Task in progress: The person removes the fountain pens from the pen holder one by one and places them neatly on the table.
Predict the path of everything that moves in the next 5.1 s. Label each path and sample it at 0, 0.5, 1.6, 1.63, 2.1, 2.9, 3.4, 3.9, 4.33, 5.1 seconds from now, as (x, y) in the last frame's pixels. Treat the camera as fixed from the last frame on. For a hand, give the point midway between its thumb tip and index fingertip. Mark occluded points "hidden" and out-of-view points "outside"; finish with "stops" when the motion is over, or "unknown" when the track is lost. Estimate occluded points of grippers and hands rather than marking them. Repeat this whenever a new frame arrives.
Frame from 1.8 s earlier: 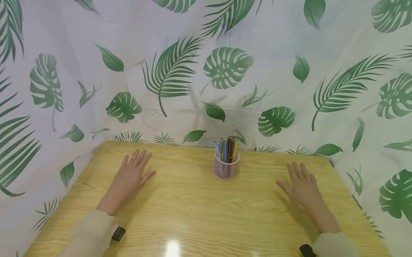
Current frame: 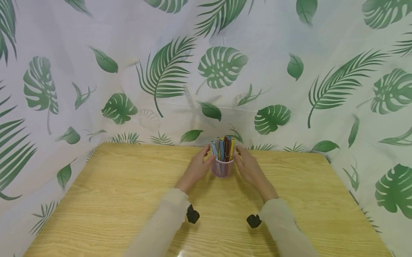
pink pen holder: (223, 166) (223, 165) (218, 174) (218, 174) (211, 182) (196, 195) (188, 202) (182, 206) stops
yellow fountain pen: (231, 153) (232, 153) (227, 161) (227, 161) (221, 167) (207, 181) (198, 188) (193, 191) stops
blue fountain pen: hidden hidden hidden hidden hidden hidden hidden (194, 177) (193, 177) (190, 185)
dark red fountain pen: (227, 153) (227, 153) (223, 162) (222, 162) (215, 170) (201, 183) (192, 190) (187, 193) stops
left hand: (218, 147) (221, 148) (216, 153) (216, 154) (209, 160) (196, 172) (187, 178) (182, 183) stops
right hand: (240, 148) (238, 148) (234, 157) (233, 157) (226, 164) (212, 176) (204, 181) (199, 184) (199, 184) (200, 180)

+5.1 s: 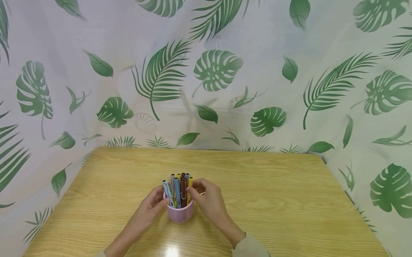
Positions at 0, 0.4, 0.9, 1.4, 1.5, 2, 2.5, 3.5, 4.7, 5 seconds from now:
yellow fountain pen: (189, 196) (190, 194) (193, 188) (195, 184) (196, 184) (200, 181) (211, 175) (219, 186) (207, 203) (205, 205)
right hand: (197, 183) (198, 180) (203, 173) (206, 171) (207, 170) (213, 168) (224, 164) (226, 171) (214, 184) (213, 186)

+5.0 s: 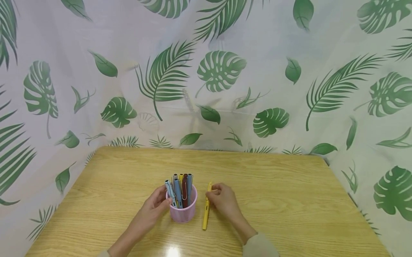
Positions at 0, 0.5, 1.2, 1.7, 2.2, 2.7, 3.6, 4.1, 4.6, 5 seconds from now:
blue fountain pen: (189, 193) (189, 193) (189, 193) (189, 193) (189, 193) (189, 194) (190, 194) (194, 187) (200, 182) (205, 179)
right hand: (215, 186) (213, 188) (216, 188) (213, 185) (205, 176) (198, 176) (196, 178) (202, 173) (209, 169) (215, 168)

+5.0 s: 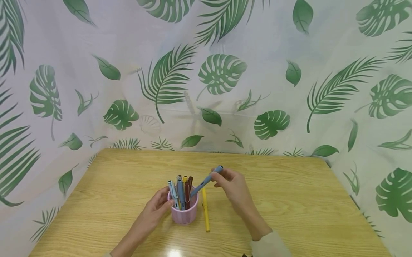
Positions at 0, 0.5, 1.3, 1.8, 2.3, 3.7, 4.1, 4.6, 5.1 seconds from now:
blue fountain pen: (207, 181) (218, 176) (243, 175) (249, 178) (247, 182) (223, 202) (219, 203) (218, 204) (213, 205)
right hand: (217, 170) (229, 165) (250, 161) (254, 164) (252, 168) (228, 183) (226, 185) (224, 186) (220, 187)

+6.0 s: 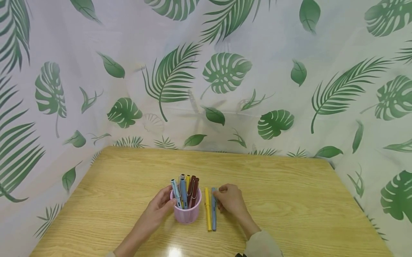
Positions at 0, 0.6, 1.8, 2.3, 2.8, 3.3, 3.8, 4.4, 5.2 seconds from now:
dark red fountain pen: (194, 196) (194, 196) (194, 196) (194, 196) (194, 196) (194, 196) (198, 191) (203, 187) (224, 180)
right hand: (221, 186) (222, 186) (206, 180) (202, 181) (200, 181) (202, 180) (207, 177) (216, 174) (236, 168)

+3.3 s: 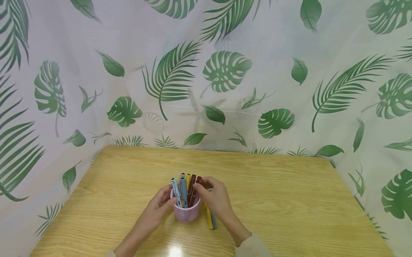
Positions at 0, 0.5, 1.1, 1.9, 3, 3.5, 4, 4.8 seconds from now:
dark red fountain pen: (194, 195) (198, 190) (204, 186) (224, 179) (246, 186) (243, 191) (238, 195) (227, 202)
right hand: (202, 179) (207, 176) (217, 173) (237, 167) (252, 169) (249, 171) (244, 174) (233, 179)

